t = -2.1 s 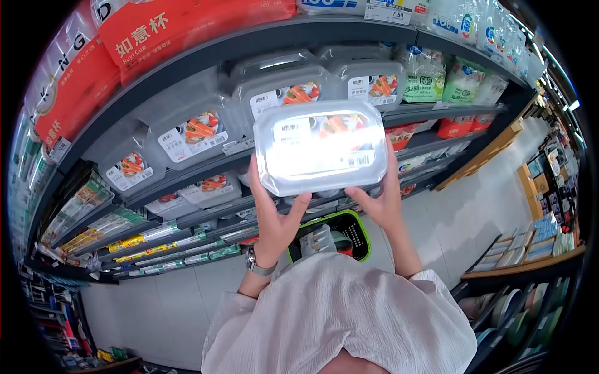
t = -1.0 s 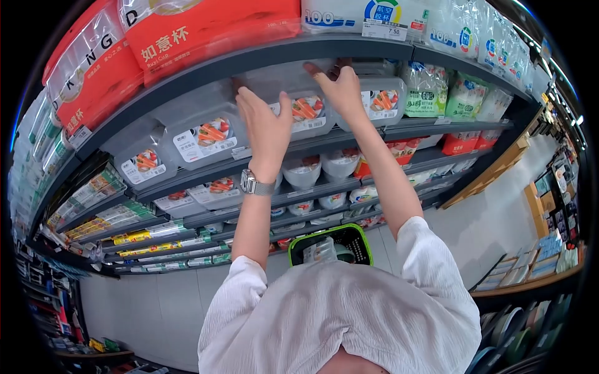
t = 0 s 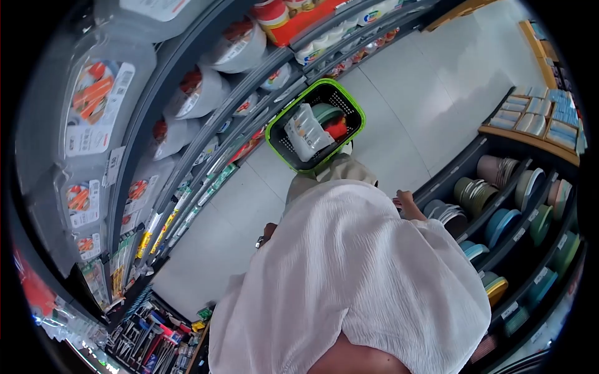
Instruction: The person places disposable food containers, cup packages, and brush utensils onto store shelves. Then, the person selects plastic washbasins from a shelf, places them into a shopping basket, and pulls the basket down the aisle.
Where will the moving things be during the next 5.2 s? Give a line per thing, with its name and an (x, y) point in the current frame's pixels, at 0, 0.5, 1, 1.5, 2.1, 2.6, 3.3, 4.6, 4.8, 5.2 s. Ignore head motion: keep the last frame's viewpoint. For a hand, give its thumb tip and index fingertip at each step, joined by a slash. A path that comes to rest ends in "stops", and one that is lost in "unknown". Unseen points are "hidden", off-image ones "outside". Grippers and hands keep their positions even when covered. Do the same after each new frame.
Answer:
white DEKANG plastic cup pack: (307, 132) (307, 132) (307, 132) (304, 128) (304, 141) (334, 148) (391, 160) (467, 147) (476, 129) (508, 48)
left hand: (282, 224)/(279, 226) (310, 153)/(310, 154) (331, 169)/(329, 171) (304, 178)/(305, 180) (291, 171)/(289, 169) (281, 148)/(284, 136) (304, 165)/(319, 155) (462, 136)/(456, 137) (474, 115)/(464, 116) (498, 39)/(486, 26)
right hand: (396, 191)/(395, 196) (370, 139)/(371, 141) (336, 131)/(340, 130) (313, 142)/(321, 132) (318, 151)/(322, 143) (391, 192)/(393, 173) (404, 203)/(410, 188) (488, 164)/(481, 162) (495, 148)/(488, 147) (526, 77)/(525, 77)

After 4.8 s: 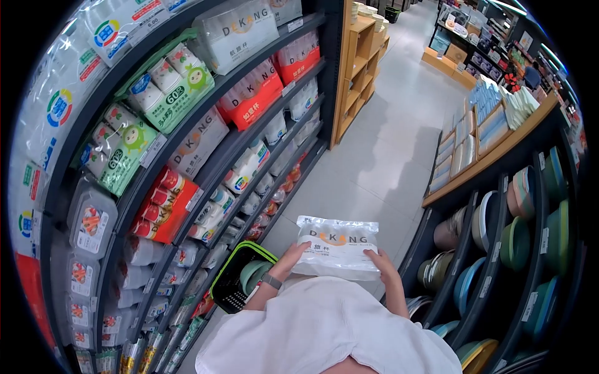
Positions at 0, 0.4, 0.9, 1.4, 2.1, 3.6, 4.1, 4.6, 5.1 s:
white DEKANG plastic cup pack: (337, 247) (334, 131) (327, 56) outside (300, 1) (291, 5) (291, 5) (291, 5) hidden
left hand: (309, 243)/(312, 246) (305, 147)/(298, 138) (307, 77)/(291, 64) (305, 11)/(289, 1) (298, 10)/(283, 2) (337, 227)/(342, 230) (369, 262)/(371, 263) (351, 279)/(353, 277) (311, 301)/(315, 301)
right hand: (366, 251)/(369, 250) (366, 148)/(374, 145) (352, 64)/(360, 54) outside (318, 0)/outside (360, 151)/(357, 150) (342, 174)/(345, 174) (319, 205)/(321, 205) (285, 223)/(291, 223)

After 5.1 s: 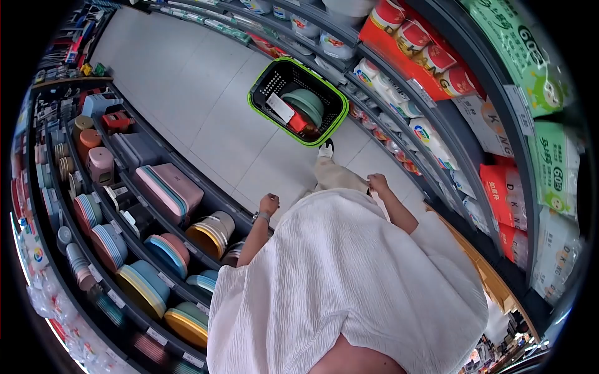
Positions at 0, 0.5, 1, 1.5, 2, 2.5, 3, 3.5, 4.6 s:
slim white brush package: (280, 108) (280, 108) (280, 108) (280, 108) (279, 105) (273, 108) (282, 99) (283, 142) (281, 100)
left hand: (278, 196)/(278, 198) (286, 149)/(286, 150) (273, 143)/(273, 145) (265, 125)/(265, 125) (264, 133)/(265, 132) (247, 101)/(256, 107) (249, 97)/(255, 95) (262, 126)/(264, 128) (273, 96)/(272, 98)
right hand: (368, 177)/(366, 180) (348, 133)/(348, 137) (294, 127)/(296, 131) (289, 111)/(295, 112) (286, 108)/(289, 105) (283, 108)/(279, 100) (298, 105)/(299, 92) (301, 140)/(301, 145) (273, 102)/(274, 104)

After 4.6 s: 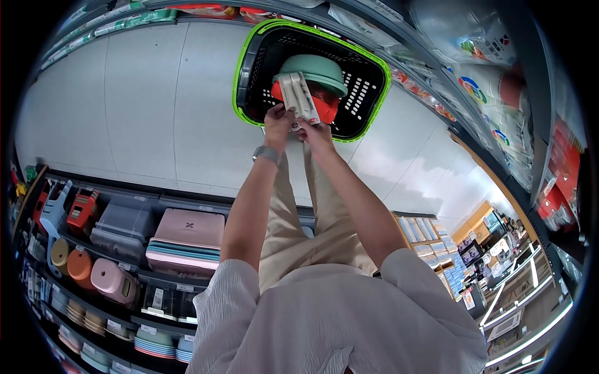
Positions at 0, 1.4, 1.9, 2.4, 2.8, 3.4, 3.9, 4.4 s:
red DEKANG paper cup pack: (314, 103) (308, 99) (318, 113) (395, 234) (474, 361) outside outside outside
slim white brush package: (299, 99) (268, 72) stops
left hand: (292, 108)/(285, 105) (288, 91)/(275, 85) (299, 102)/(275, 104) (340, 261)/(321, 240) (398, 368)/(394, 354) outside outside outside
right hand: (300, 119)/(299, 119) (335, 101)/(346, 104) (344, 116)/(346, 120) (416, 256)/(422, 227) (472, 328)/(499, 295) (469, 359)/(480, 335) outside (423, 358)/(425, 349)

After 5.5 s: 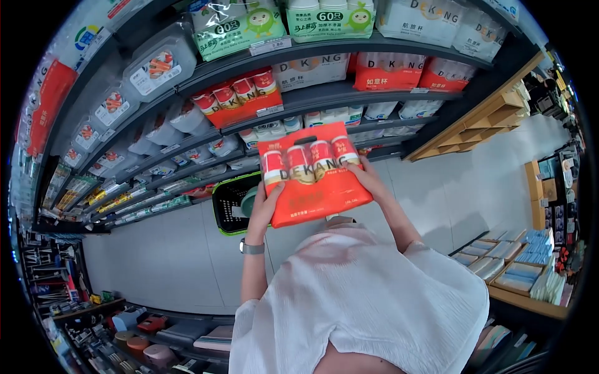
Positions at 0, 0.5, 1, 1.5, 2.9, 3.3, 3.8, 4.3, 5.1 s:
red DEKANG paper cup pack: (313, 175) (326, 109) (327, 75) (324, 76) (316, 81) stops
left hand: (279, 183)/(276, 180) (296, 117)/(281, 113) (308, 93)/(293, 80) (304, 84)/(291, 76) (310, 294)/(309, 299) (303, 293)/(306, 295) (290, 308)/(293, 310) (310, 311)/(313, 313) (316, 313)/(319, 315)
right hand: (345, 163)/(348, 160) (359, 105)/(361, 97) (358, 81)/(368, 63) (351, 78)/(364, 64) (306, 178)/(309, 176) (300, 212)/(305, 211) (290, 206)/(296, 206) (281, 195)/(284, 196) (279, 190)/(284, 189)

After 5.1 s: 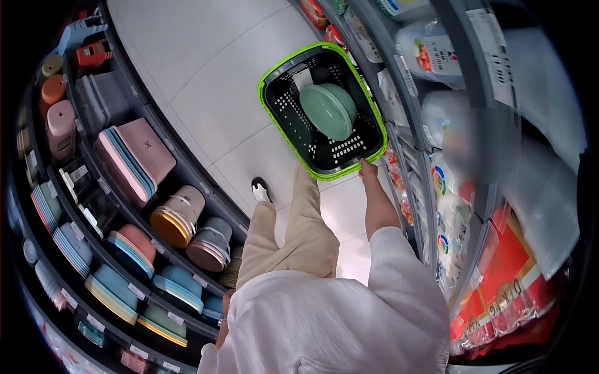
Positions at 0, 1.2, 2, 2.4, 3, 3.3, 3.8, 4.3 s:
black and green shopping basket: (323, 111) (257, 197) (222, 236) (232, 223) (189, 209) (168, 194) (163, 194) (163, 186)
left hand: (237, 292)/(236, 291) (195, 257)/(197, 253) (168, 242)/(165, 240) (179, 245)/(176, 238) (172, 267)/(169, 264) (199, 269)/(199, 267) (208, 263)/(208, 261) (216, 255)/(218, 251)
right hand: (359, 161)/(361, 165) (167, 203)/(174, 205) (204, 285)/(213, 279) (216, 274)/(226, 265) (205, 273)/(211, 267) (225, 267)/(228, 263) (229, 274)/(234, 272) (235, 273)/(236, 270)

